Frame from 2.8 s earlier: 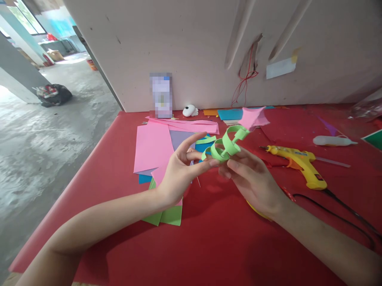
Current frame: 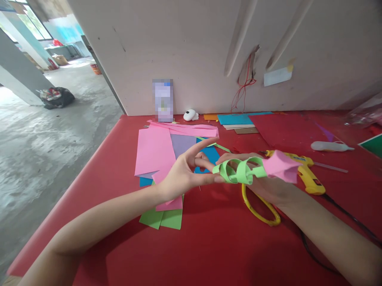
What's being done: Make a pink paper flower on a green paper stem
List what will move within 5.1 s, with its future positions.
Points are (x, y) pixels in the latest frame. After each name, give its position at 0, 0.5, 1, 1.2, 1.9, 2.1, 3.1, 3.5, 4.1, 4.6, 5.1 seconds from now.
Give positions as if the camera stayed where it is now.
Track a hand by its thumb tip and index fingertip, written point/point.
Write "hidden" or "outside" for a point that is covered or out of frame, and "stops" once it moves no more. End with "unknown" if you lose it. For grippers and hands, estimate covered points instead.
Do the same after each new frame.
pink paper flower with green spiral stem: (251, 170) (245, 163) (245, 165) (247, 168) (238, 148) (226, 134) (230, 148) (229, 149) (223, 144) (226, 143) (227, 144)
left hand: (226, 176)/(219, 137) (224, 176)/(221, 142) (227, 180)/(225, 146) (227, 181)/(226, 146) (221, 164)/(213, 138) (213, 153)/(200, 130) (217, 163)/(208, 142) (217, 163)/(209, 144) (213, 160)/(203, 139) (214, 161)/(201, 161) (212, 161)/(213, 159)
right hand: (243, 166)/(234, 180) (232, 180)/(214, 165) (229, 176)/(212, 167) (230, 183)/(210, 166) (229, 180)/(221, 152) (228, 159)/(227, 137) (226, 157)/(224, 157) (222, 158)/(227, 165) (227, 157)/(227, 159) (215, 164)/(217, 166) (215, 164)/(218, 167)

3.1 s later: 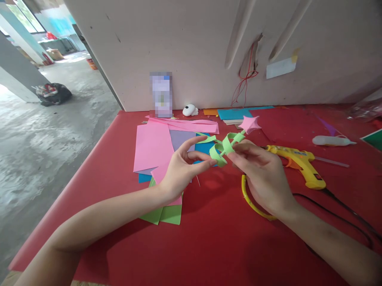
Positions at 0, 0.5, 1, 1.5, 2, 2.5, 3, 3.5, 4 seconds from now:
pink paper flower with green spiral stem: (230, 143) (229, 144) (223, 138) (226, 137) (227, 138) (228, 138) (228, 139) (229, 140) (225, 138)
left hand: (217, 158)/(208, 137) (216, 158)/(208, 140) (213, 155)/(202, 134) (213, 156)/(200, 156) (212, 156)/(213, 155) (211, 158)/(215, 153) (210, 158)/(213, 149) (205, 163)/(217, 158) (203, 159)/(210, 159)
right hand: (226, 151)/(224, 152) (221, 153)/(227, 160) (227, 152)/(227, 154) (215, 159)/(217, 161) (215, 159)/(218, 162) (218, 158)/(218, 161) (216, 161)/(215, 162) (210, 166)/(209, 172) (215, 157)/(219, 179)

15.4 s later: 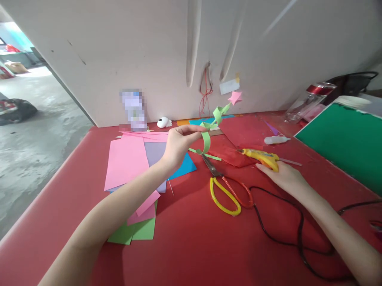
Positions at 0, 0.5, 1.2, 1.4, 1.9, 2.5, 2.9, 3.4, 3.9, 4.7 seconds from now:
pink paper flower with green spiral stem: (217, 118) (261, 105) (268, 110) (270, 110) (271, 111) (270, 112) (265, 117) (264, 122) (270, 124) (259, 123)
left hand: (201, 133)/(206, 132) (209, 140)/(226, 144) (227, 140)/(205, 134) (229, 140)/(206, 133) (231, 141)/(208, 135) (231, 142)/(214, 133) (245, 139)/(211, 130) (233, 141)/(211, 128) (238, 144)/(215, 134) (245, 147)/(236, 143)

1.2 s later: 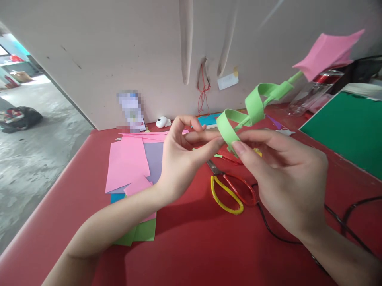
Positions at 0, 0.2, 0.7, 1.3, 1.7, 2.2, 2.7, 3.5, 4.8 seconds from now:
pink paper flower with green spiral stem: (263, 103) (265, 103) (266, 104) (265, 105) (260, 111) (259, 116) (266, 118) (255, 118) (268, 110)
left hand: (222, 138)/(198, 132) (224, 137)/(199, 132) (225, 138)/(201, 133) (226, 139)/(208, 131) (239, 135)/(205, 128) (228, 138)/(205, 126) (233, 141)/(209, 132) (241, 144)/(231, 140) (202, 120)/(208, 130)
right hand: (232, 142)/(229, 143) (235, 138)/(234, 139) (236, 136)/(233, 138) (236, 135)/(234, 139) (232, 138)/(230, 143) (250, 127)/(250, 120) (250, 124)/(257, 123) (250, 120)/(254, 127) (267, 106)/(277, 119)

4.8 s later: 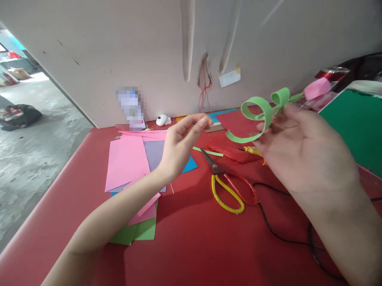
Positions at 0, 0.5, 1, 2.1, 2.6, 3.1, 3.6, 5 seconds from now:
pink paper flower with green spiral stem: (276, 107) (283, 104) (283, 103) (268, 111) (258, 118) (262, 118) (280, 109) (268, 119)
left hand: (205, 118)/(211, 128) (230, 141)/(221, 151) (220, 126)/(193, 151) (226, 128)/(198, 151) (218, 108)/(194, 142) (240, 144)/(225, 140) (208, 118)/(190, 138) (249, 140)/(224, 151)
right hand: (275, 103)/(286, 116) (282, 101)/(295, 112) (287, 102)/(294, 111) (267, 109)/(273, 118) (256, 115)/(268, 123) (261, 111)/(266, 120) (280, 103)/(286, 108) (254, 128)/(260, 127)

